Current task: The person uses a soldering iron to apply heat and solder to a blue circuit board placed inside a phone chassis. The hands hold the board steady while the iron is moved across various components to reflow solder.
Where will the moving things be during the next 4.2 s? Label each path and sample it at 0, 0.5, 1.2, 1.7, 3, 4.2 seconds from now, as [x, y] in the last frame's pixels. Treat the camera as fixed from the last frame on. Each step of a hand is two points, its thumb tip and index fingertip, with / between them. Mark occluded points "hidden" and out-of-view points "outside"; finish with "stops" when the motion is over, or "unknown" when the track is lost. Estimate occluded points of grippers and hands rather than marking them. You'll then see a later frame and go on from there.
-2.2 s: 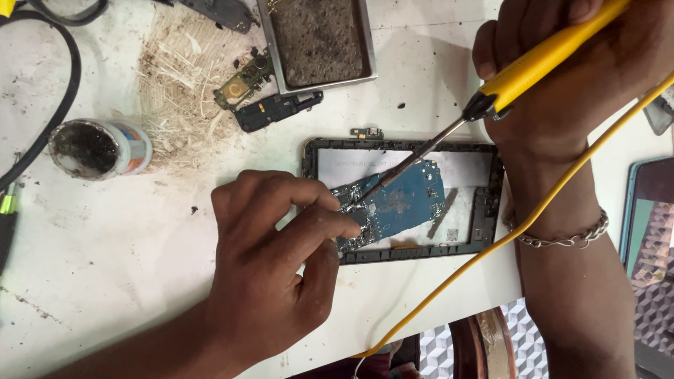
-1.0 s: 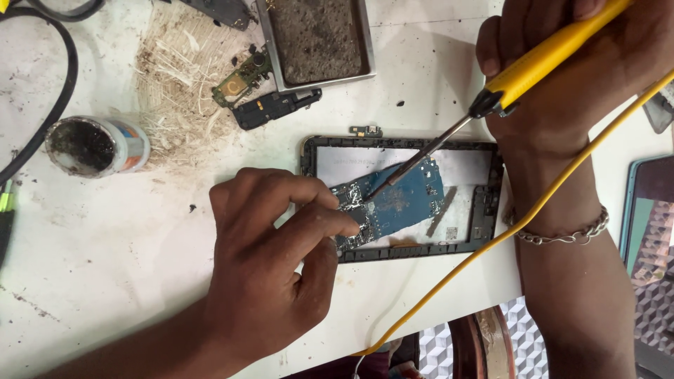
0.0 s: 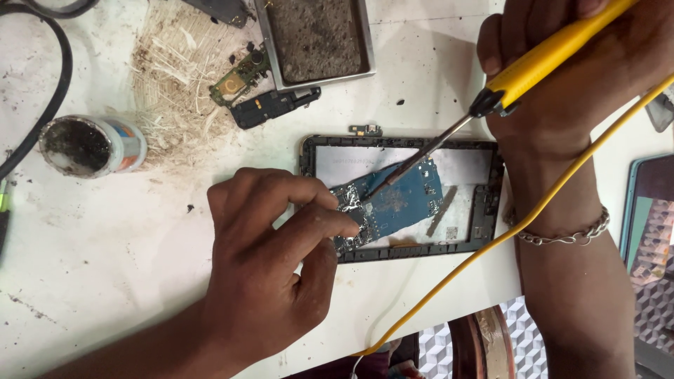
yellow soldering iron: [510, 84] [508, 84] [502, 84] [502, 84] [524, 93] outside
blue circuit board: [385, 204] [386, 205] [387, 205] [386, 206] [409, 222] [504, 185]
left hand: [318, 241]/[347, 226] [314, 234]/[350, 227] [315, 231]/[350, 222] [317, 231]/[351, 224] [303, 265]/[355, 205] [458, 170]/[460, 163]
right hand: outside/[580, 37] outside/[580, 37] outside/[574, 44] outside/[566, 59] outside/[591, 59] outside

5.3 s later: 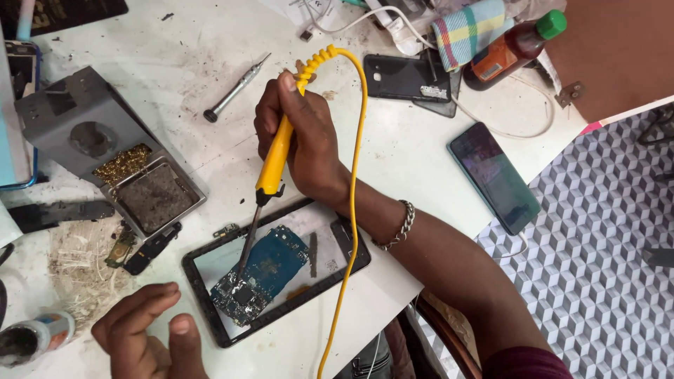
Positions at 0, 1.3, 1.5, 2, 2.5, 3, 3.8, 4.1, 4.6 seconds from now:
yellow soldering iron: [272, 174] [265, 170] [260, 176] [260, 179] [259, 177] [260, 182] [253, 187] [254, 183] [264, 174]
left hand: [194, 309]/[178, 300] [195, 308]/[181, 285] [196, 306]/[183, 283] [196, 307]/[184, 282] [196, 310]/[183, 282] [189, 333]/[182, 285] stops
right hand: [292, 80]/[276, 129] [281, 77]/[280, 129] [273, 80]/[275, 133] [270, 80]/[275, 136] [275, 74]/[274, 132] [281, 76]/[276, 137] [272, 83]/[269, 142] [277, 85]/[270, 139] [293, 90]/[289, 136]

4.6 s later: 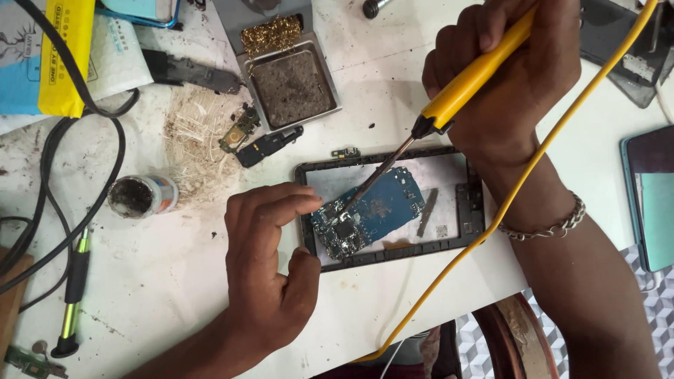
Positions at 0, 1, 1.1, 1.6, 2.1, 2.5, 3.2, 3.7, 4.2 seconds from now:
right hand: [581, 0]/[498, 70] [572, 4]/[493, 71] [575, 2]/[497, 71] outside/[490, 69] outside/[495, 70] outside/[488, 72] [550, 0]/[490, 70] [547, 3]/[491, 71] [560, 2]/[492, 75]

